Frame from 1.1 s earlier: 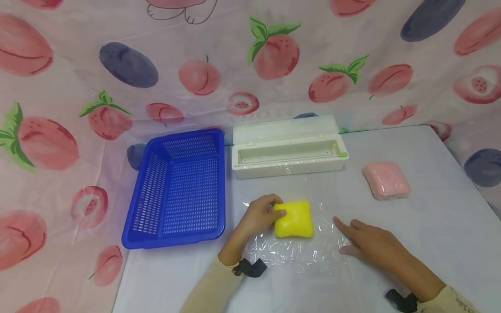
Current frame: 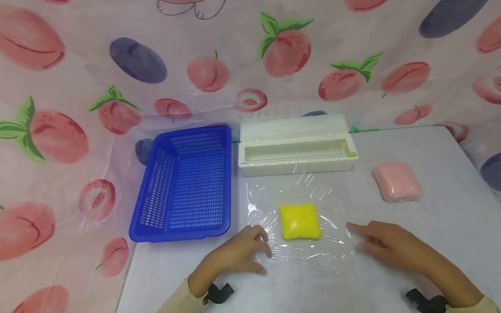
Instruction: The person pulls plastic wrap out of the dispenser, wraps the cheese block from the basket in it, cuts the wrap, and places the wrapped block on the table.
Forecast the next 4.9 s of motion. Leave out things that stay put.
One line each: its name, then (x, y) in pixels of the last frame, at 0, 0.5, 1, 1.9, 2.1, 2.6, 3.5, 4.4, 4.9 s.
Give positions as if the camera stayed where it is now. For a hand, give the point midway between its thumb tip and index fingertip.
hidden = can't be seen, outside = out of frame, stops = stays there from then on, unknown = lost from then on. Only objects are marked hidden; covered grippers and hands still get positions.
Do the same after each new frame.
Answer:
yellow cheese block: (300, 222) (300, 222) (300, 222) (300, 222) (300, 222) (301, 217) (299, 215) (297, 189) (298, 184)
clear plastic wrap sheet: (299, 224) (300, 225) (301, 211) (298, 206) (298, 205) (299, 206) (299, 204) (297, 185) (298, 181)
left hand: (270, 262) (264, 265) (260, 227) (292, 229) (292, 229) (293, 225) (291, 222) (284, 180) (285, 176)
right hand: (349, 239) (348, 255) (348, 229) (311, 227) (313, 229) (317, 227) (314, 224) (307, 179) (308, 173)

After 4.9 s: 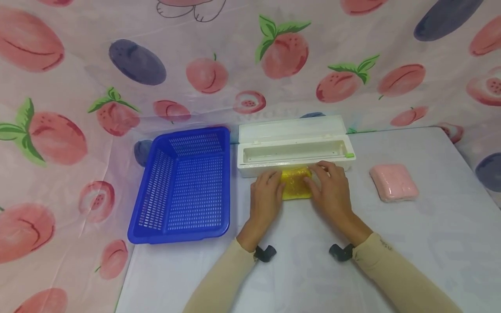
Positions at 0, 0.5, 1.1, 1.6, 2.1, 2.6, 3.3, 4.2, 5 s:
clear plastic wrap sheet: (296, 182) (294, 180) (294, 182) (318, 179) stops
green slide cutter: (349, 156) (349, 156) (349, 156) (349, 156) (349, 156) hidden hidden (338, 156) (325, 157)
left hand: (283, 177) (283, 174) (284, 173) (309, 158) (340, 156) (344, 157) (340, 155) (329, 153) (320, 157)
right hand: (306, 174) (300, 176) (306, 174) (345, 156) (341, 152) stops

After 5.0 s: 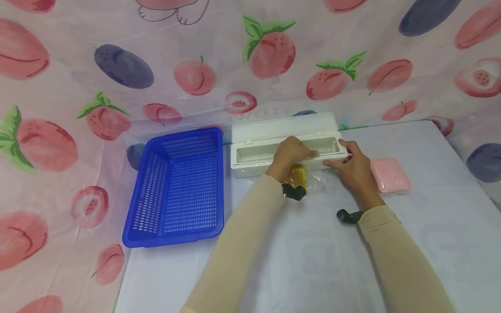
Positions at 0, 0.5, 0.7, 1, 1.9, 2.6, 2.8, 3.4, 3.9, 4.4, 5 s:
clear plastic wrap sheet: (301, 180) (301, 180) (301, 180) (301, 180) (301, 180) (301, 180) (301, 180) (301, 180) (301, 180) (301, 180) (281, 181)
green slide cutter: (317, 155) (304, 156) (303, 155) (303, 156) (284, 158) (265, 161) (259, 161) (244, 162) (235, 163) stops
left hand: (312, 154) (300, 158) (297, 158) (297, 154) (270, 151) (249, 158) (245, 160) (241, 161) (239, 162) (245, 172) (269, 179)
right hand: (333, 150) (333, 150) (333, 149) (333, 150) (333, 149) (333, 150) (333, 149) (332, 150) (333, 150) (339, 149) (318, 172)

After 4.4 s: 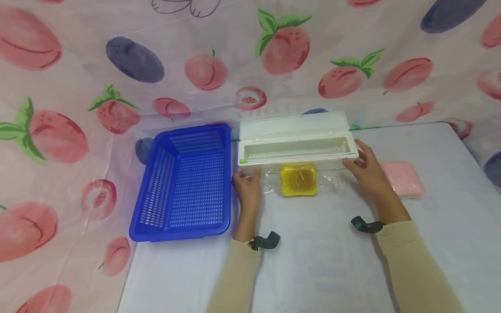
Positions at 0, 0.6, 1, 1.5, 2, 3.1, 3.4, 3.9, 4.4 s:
yellow cheese block: (298, 180) (298, 180) (298, 183) (308, 216) (308, 216) (307, 212) (307, 208) (304, 205) (304, 205)
clear plastic wrap sheet: (300, 180) (298, 182) (297, 185) (307, 217) (308, 219) (308, 218) (307, 215) stops
left hand: (252, 170) (277, 178) (277, 181) (281, 213) (296, 216) (297, 193) (296, 190) (290, 192) (287, 222)
right hand: (351, 149) (327, 172) (316, 175) (319, 195) (323, 190) (316, 195) (315, 193) (311, 191) (311, 191)

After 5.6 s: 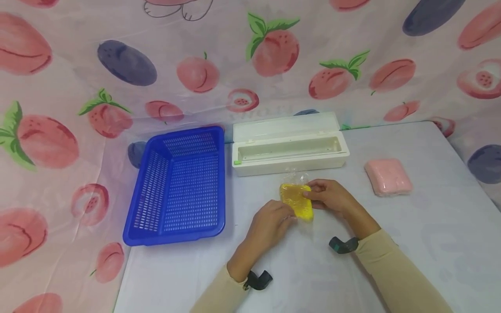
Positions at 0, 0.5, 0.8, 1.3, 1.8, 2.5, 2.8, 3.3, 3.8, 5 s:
clear plastic wrap sheet: (297, 202) (297, 200) (297, 200) (297, 199) (297, 199) (296, 200) (296, 201) (295, 200) (295, 200) (288, 208)
left hand: (296, 217) (294, 203) (294, 203) (308, 218) (306, 210) (301, 217) (300, 216) (297, 211) (294, 209) (286, 204)

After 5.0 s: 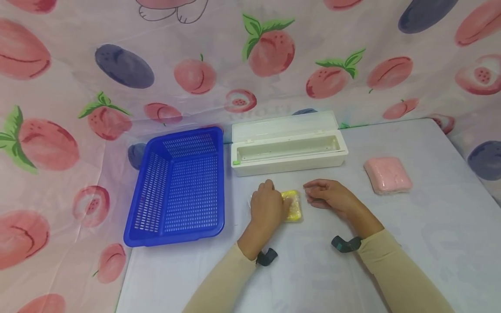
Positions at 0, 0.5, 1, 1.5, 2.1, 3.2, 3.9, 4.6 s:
clear plastic wrap sheet: (287, 207) (291, 218) (291, 212) (293, 210) (293, 209) stops
left hand: (285, 203) (284, 205) (280, 201) (279, 205) (286, 223) (294, 212) (303, 209) (298, 217)

